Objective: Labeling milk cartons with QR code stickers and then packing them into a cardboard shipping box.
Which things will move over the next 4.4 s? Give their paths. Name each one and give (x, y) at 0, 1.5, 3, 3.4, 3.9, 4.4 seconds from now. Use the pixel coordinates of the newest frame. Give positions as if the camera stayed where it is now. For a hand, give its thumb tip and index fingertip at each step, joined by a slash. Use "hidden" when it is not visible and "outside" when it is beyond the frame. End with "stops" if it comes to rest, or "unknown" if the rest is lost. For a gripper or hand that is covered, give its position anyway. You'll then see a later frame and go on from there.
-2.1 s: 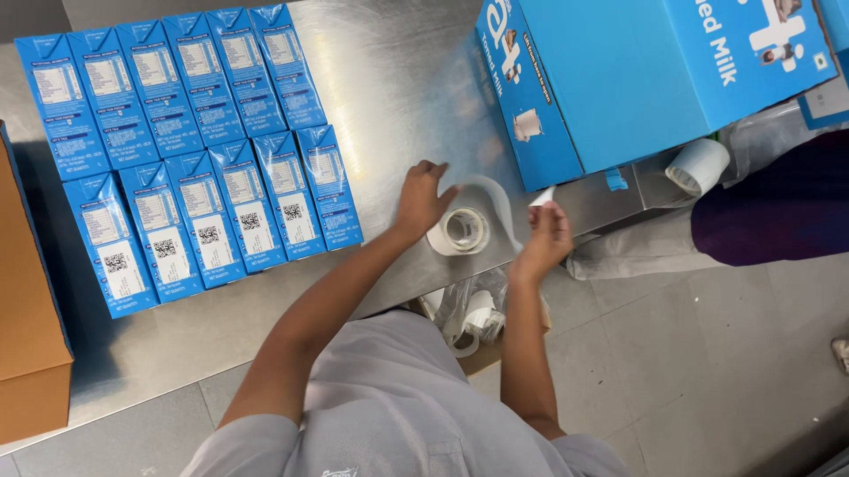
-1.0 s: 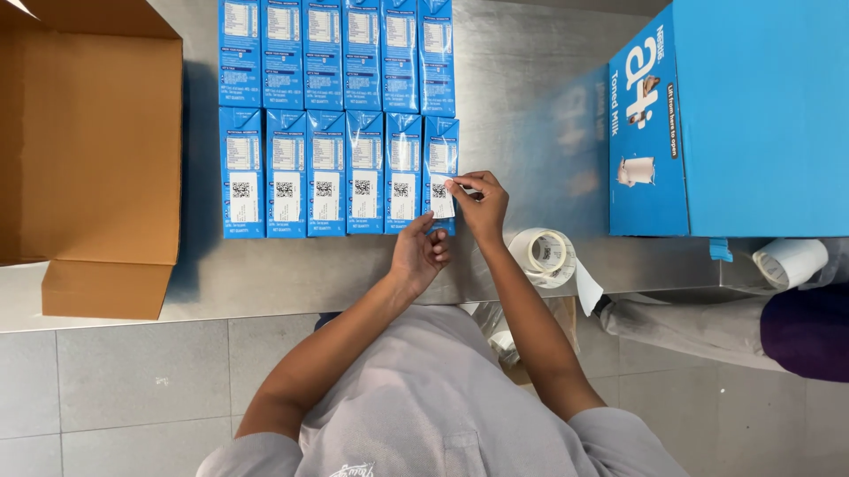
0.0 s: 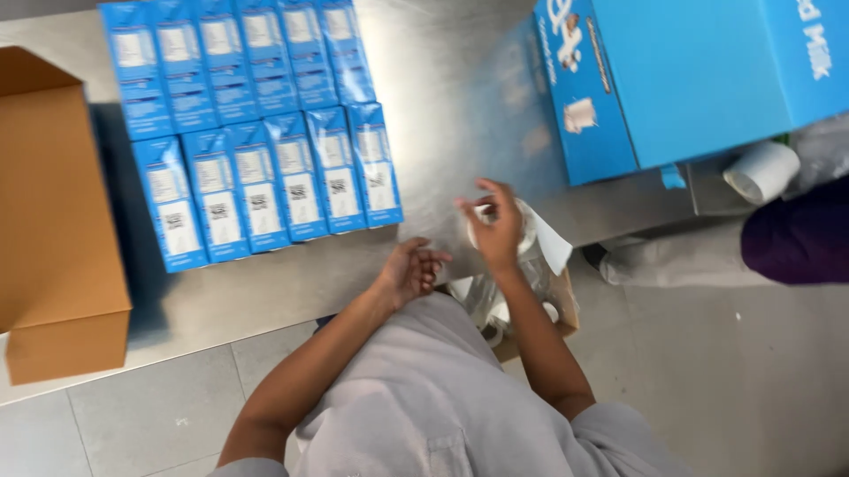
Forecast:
roll of white QR labels: (504, 228) (453, 244) (465, 247) (448, 229) stops
left hand: (426, 240)/(446, 258) (419, 216)/(432, 206) (445, 237)/(447, 217) (437, 219)/(439, 202) (440, 230)/(446, 194) (430, 215)/(436, 205)
right hand: (457, 208)/(477, 184) (567, 190)/(573, 190) (504, 230)/(482, 221) (476, 227)/(471, 218) (447, 233)/(460, 208) (469, 222)/(464, 207)

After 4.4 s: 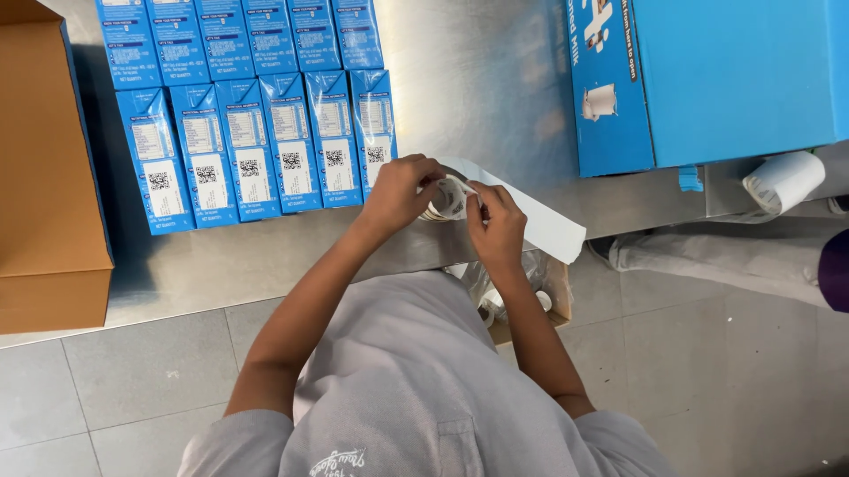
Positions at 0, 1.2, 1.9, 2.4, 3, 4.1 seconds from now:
roll of white QR labels: (446, 199) (442, 194) (446, 204) (445, 205) (452, 203) (473, 173)
white QR code sticker: hidden hidden hidden hidden (493, 165) (242, 151)
left hand: (433, 185)/(441, 174) (423, 162)/(432, 150) (469, 166)/(472, 157) (464, 169)/(470, 159) (456, 162)/(462, 150) (239, 165)/(252, 165)
right hand: (473, 196)/(470, 179) (452, 213)/(469, 174) (509, 156)/(523, 147) (474, 166)/(476, 157) (513, 170)/(512, 166) (264, 121)/(268, 121)

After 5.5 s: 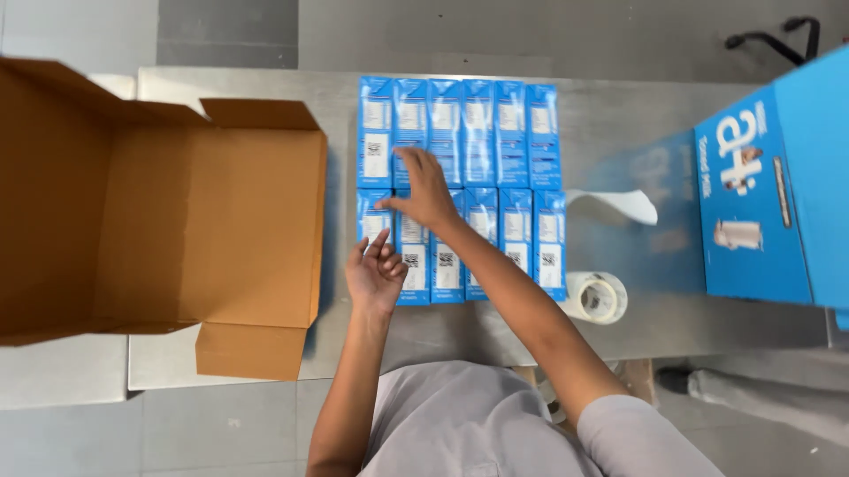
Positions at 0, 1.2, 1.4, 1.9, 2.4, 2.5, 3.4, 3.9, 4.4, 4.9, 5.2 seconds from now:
roll of white QR labels: (596, 297) (571, 330) (576, 332) (586, 333) (583, 337) (581, 335) (592, 334) (607, 333) stops
white QR code sticker: hidden hidden hidden hidden hidden hidden (687, 284) (464, 297) (392, 239) (392, 169) (396, 169)
left hand: (365, 238)/(386, 231) (581, 297)/(559, 296) (563, 283)/(557, 274) (590, 284)/(579, 277) (585, 305)/(582, 292) (583, 305)/(582, 294) (554, 288)/(545, 270) (462, 302)/(463, 305) (388, 257)/(397, 258) (368, 189)/(391, 190) (373, 199)/(397, 193)
right hand: (379, 201)/(402, 151) (602, 319)/(602, 303) (613, 334)/(617, 320) (631, 322)/(646, 308) (609, 306)/(614, 295) (604, 306)/(609, 296) (693, 290)/(685, 287) (477, 329)/(479, 322) (411, 219)/(410, 217) (395, 159)/(403, 154) (395, 153)/(428, 129)

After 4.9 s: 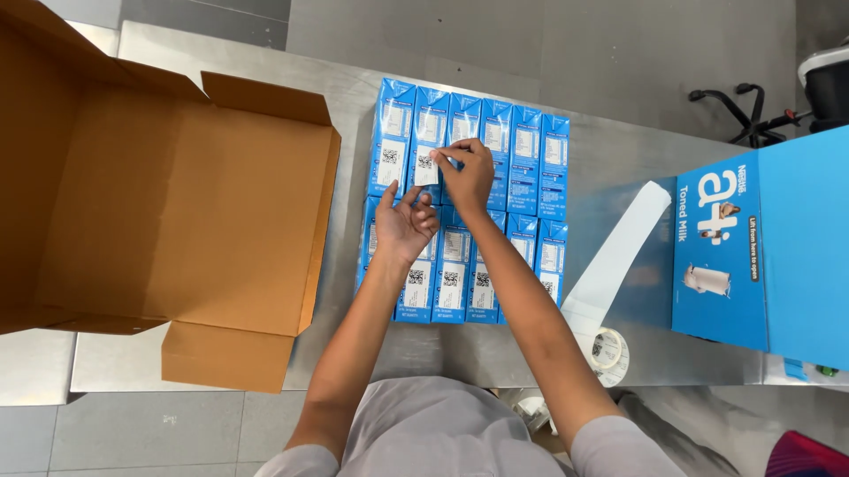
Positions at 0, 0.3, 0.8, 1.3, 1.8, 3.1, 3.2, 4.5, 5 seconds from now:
roll of white QR labels: (604, 355) (604, 355) (604, 355) (604, 371) (591, 362) (595, 364) (603, 363) (591, 344) (591, 344)
white QR code sticker: (426, 166) (426, 166) (411, 174) stops
white QR code sticker: hidden hidden hidden hidden hidden (625, 312) (661, 325) (449, 174) (442, 176)
left hand: (396, 182)/(419, 187) (398, 192)/(423, 190) (425, 265)/(443, 268) (628, 344)/(622, 333) (603, 320)/(607, 303) (611, 317)/(614, 311) (620, 318)/(621, 304) (423, 184)/(440, 194) (421, 193)/(437, 201)
right hand: (430, 155)/(437, 152) (429, 149)/(464, 130) (544, 270)/(567, 256) (633, 346)/(643, 326) (639, 319)/(641, 317) (658, 333)/(660, 330) (681, 346)/(681, 342) (455, 164)/(462, 162) (447, 162)/(486, 146)

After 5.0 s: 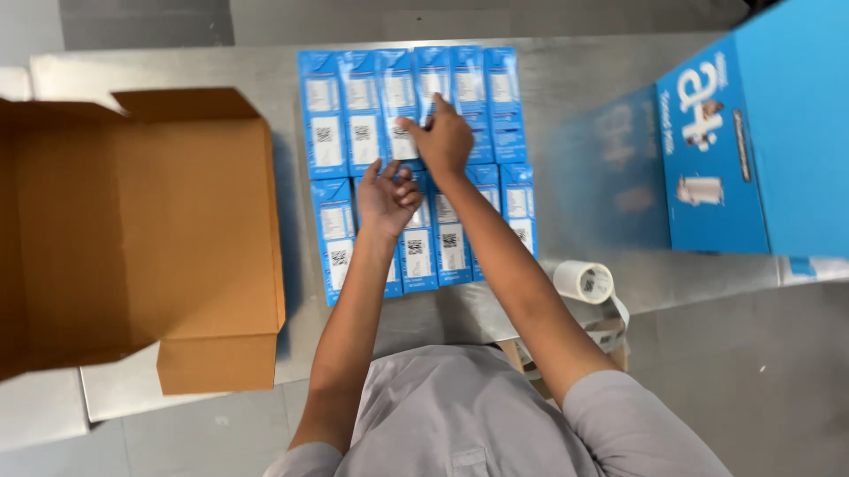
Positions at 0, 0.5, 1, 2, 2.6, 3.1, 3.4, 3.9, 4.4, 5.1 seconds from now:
roll of white QR labels: (585, 281) (585, 281) (596, 289) (587, 280) (569, 274) (568, 312) (602, 302) (608, 304) (603, 303) (641, 295)
white QR code sticker: (403, 138) (431, 156) stops
white QR code sticker: hidden hidden hidden hidden hidden hidden hidden hidden (670, 251) (577, 240)
left hand: (379, 161)/(397, 166) (422, 223)/(441, 220) (662, 298)/(666, 282) (588, 272)/(603, 250) (563, 281)/(574, 250) (604, 291)/(625, 245) (630, 252)/(629, 246) (634, 253)/(635, 248) (618, 243)/(617, 237) (570, 249)/(567, 250)
right hand: (397, 123)/(436, 95) (533, 241)/(563, 221) (633, 336)/(657, 325) (665, 274)/(660, 266) (682, 248)/(679, 242) (665, 244)/(663, 246) (675, 244)/(680, 237) (649, 259)/(650, 252) (684, 256)/(681, 253) (585, 267)/(590, 252)

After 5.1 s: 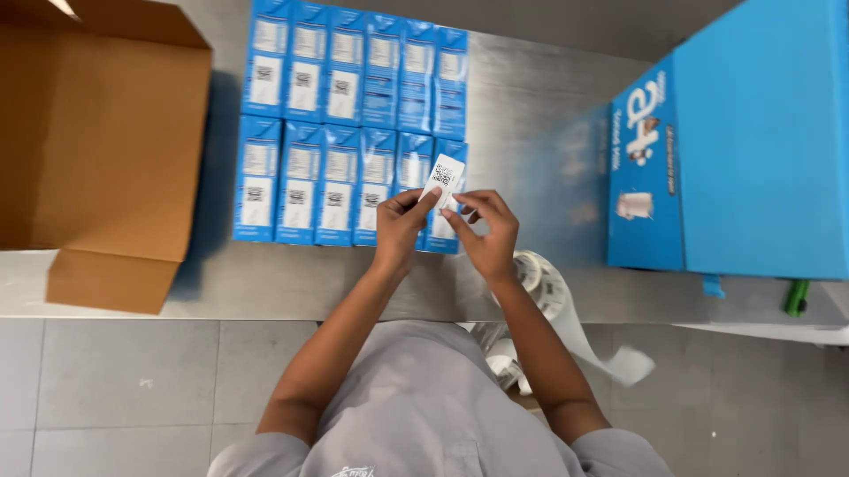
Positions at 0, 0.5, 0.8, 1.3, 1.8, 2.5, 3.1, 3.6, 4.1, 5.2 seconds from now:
roll of white QR labels: (529, 276) (529, 276) (529, 276) (529, 276) (529, 276) (537, 298) (521, 297) (530, 300) (528, 294) (506, 274)
white QR code sticker: (443, 182) (389, 138) (371, 98) (376, 95) (386, 106) stops
white QR code sticker: hidden hidden hidden hidden hidden hidden hidden hidden (568, 273) (453, 161)
left hand: (438, 192)/(441, 197) (383, 149)/(387, 155) (339, 106)/(358, 123) (349, 107)/(366, 118) (375, 194)/(398, 198) (576, 277)/(581, 260) (561, 267)/(568, 260) (570, 271)/(574, 269) (563, 265)/(566, 262) (440, 167)/(447, 175)
right hand: (447, 210)/(453, 195) (404, 124)/(405, 123) (382, 86)/(387, 83) (375, 75)/(401, 79) (435, 173)/(469, 145) (596, 302)/(603, 300) (575, 278)/(583, 273) (579, 275)/(584, 269) (582, 283)/(581, 277) (470, 146)/(469, 143)

